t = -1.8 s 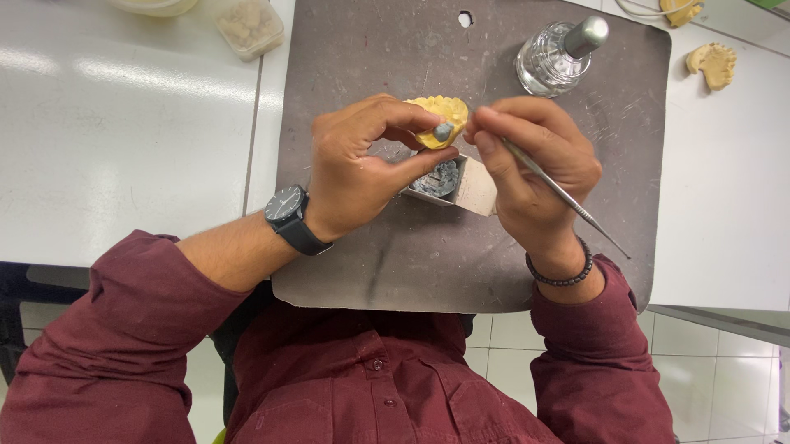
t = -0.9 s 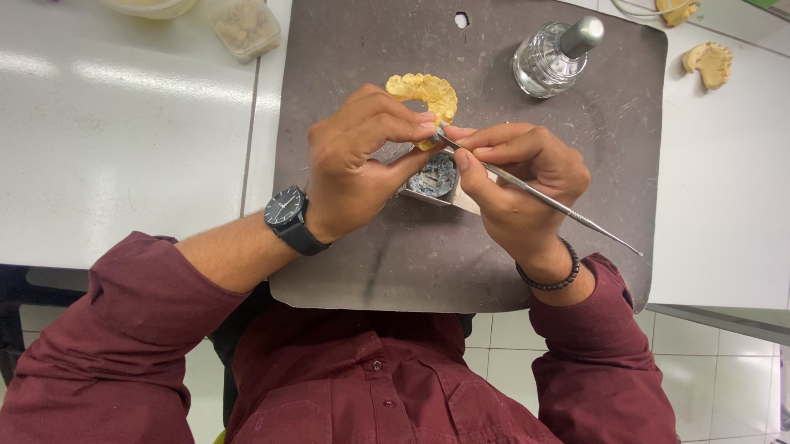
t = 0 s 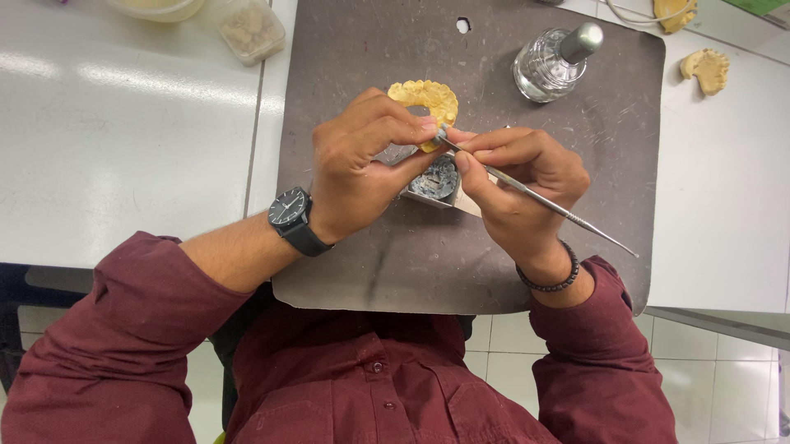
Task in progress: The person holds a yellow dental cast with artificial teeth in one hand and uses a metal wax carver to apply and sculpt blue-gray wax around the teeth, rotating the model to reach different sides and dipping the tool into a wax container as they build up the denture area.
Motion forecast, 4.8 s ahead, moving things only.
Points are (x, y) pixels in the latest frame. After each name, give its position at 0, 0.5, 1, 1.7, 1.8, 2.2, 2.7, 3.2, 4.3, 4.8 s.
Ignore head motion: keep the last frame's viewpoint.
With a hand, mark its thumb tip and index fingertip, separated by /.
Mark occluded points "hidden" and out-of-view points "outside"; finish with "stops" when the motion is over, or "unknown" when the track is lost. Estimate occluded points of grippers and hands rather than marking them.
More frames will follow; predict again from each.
yellow dental cast with blue-gray wax tooth: (431, 109) (425, 106) (426, 105) (424, 106) (426, 102) (439, 128) (435, 126) (424, 112) (430, 97) (425, 102)
metal wax carver: (539, 197) (531, 195) (529, 196) (532, 195) (530, 194) (571, 178) (545, 188) (533, 193) stops
left hand: (442, 149)/(432, 128) (436, 147)/(426, 128) (436, 147)/(424, 126) (434, 146)/(425, 125) (435, 145)/(425, 125) (437, 143)/(429, 98) (440, 153)/(430, 123) (436, 148)/(425, 130) (430, 143)/(428, 126) (432, 141)/(426, 124)
right hand: (460, 153)/(484, 160) (455, 153)/(476, 158) (457, 153)/(477, 158) (455, 152)/(477, 156) (455, 153)/(477, 157) (517, 119)/(533, 133) (471, 140)/(495, 152) (456, 144)/(481, 156) stops

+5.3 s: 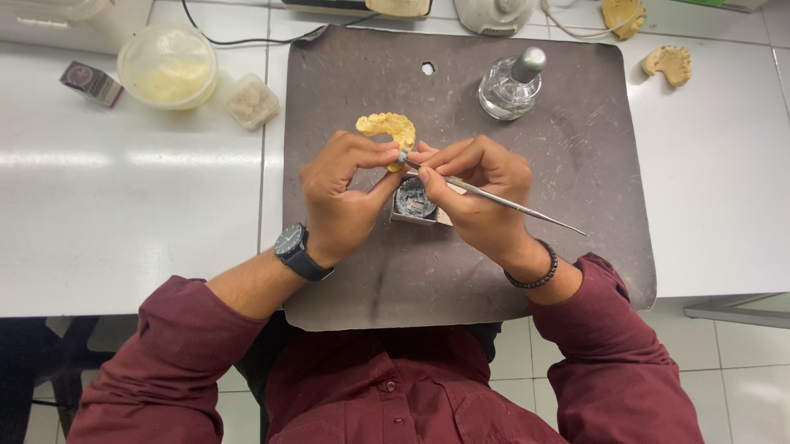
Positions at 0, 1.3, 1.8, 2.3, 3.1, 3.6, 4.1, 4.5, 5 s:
yellow dental cast with blue-gray wax tooth: (393, 136) (390, 135) (410, 164) (412, 157) (406, 151) stops
metal wax carver: (495, 197) (489, 197) (521, 174) (510, 181) (507, 186) stops
left hand: (403, 168)/(395, 153) (403, 167)/(393, 152) (407, 175)/(402, 142) (413, 176)/(403, 126) (414, 175)/(409, 133) stops
right hand: (424, 169)/(443, 175) (420, 167)/(434, 173) (462, 137)/(478, 143) (444, 152)/(462, 151) (440, 157)/(453, 152) (440, 160)/(456, 163) (438, 158)/(451, 162) stops

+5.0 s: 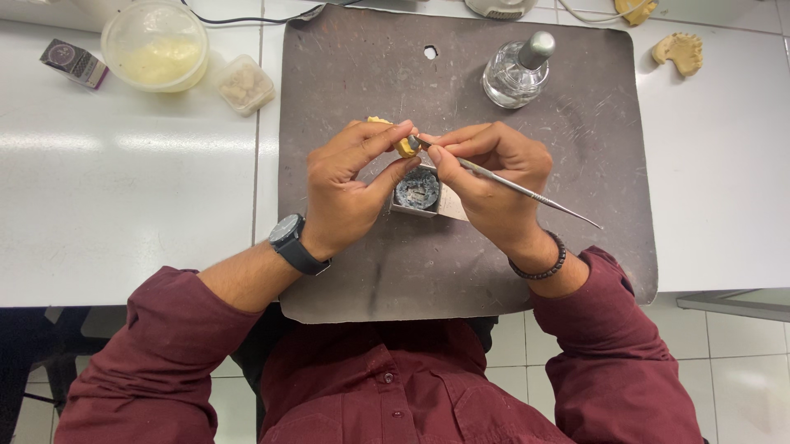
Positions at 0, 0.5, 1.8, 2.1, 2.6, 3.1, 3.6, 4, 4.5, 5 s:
yellow dental cast with blue-gray wax tooth: (404, 141) (404, 142) (418, 155) (413, 149) (410, 150) (417, 154) stops
metal wax carver: (507, 183) (506, 182) (522, 170) (512, 185) (506, 190) (528, 165) (527, 175) (513, 175) (514, 172) (531, 154)
left hand: (415, 165)/(413, 123) (413, 164)/(411, 124) (411, 167)/(410, 117) (412, 167)/(408, 133) (412, 169)/(410, 138) (407, 162)/(408, 117) (410, 164)/(409, 121) (410, 165)/(413, 118) (406, 161)/(406, 107) (408, 160)/(404, 118)
right hand: (438, 148)/(449, 151) (435, 149)/(449, 151) (457, 133)/(471, 135) (441, 148)/(459, 152) (434, 152)/(453, 159) (467, 126)/(484, 135) (461, 132)/(477, 138) (443, 144)/(458, 140) (451, 135)/(464, 131) (469, 123)/(465, 114)

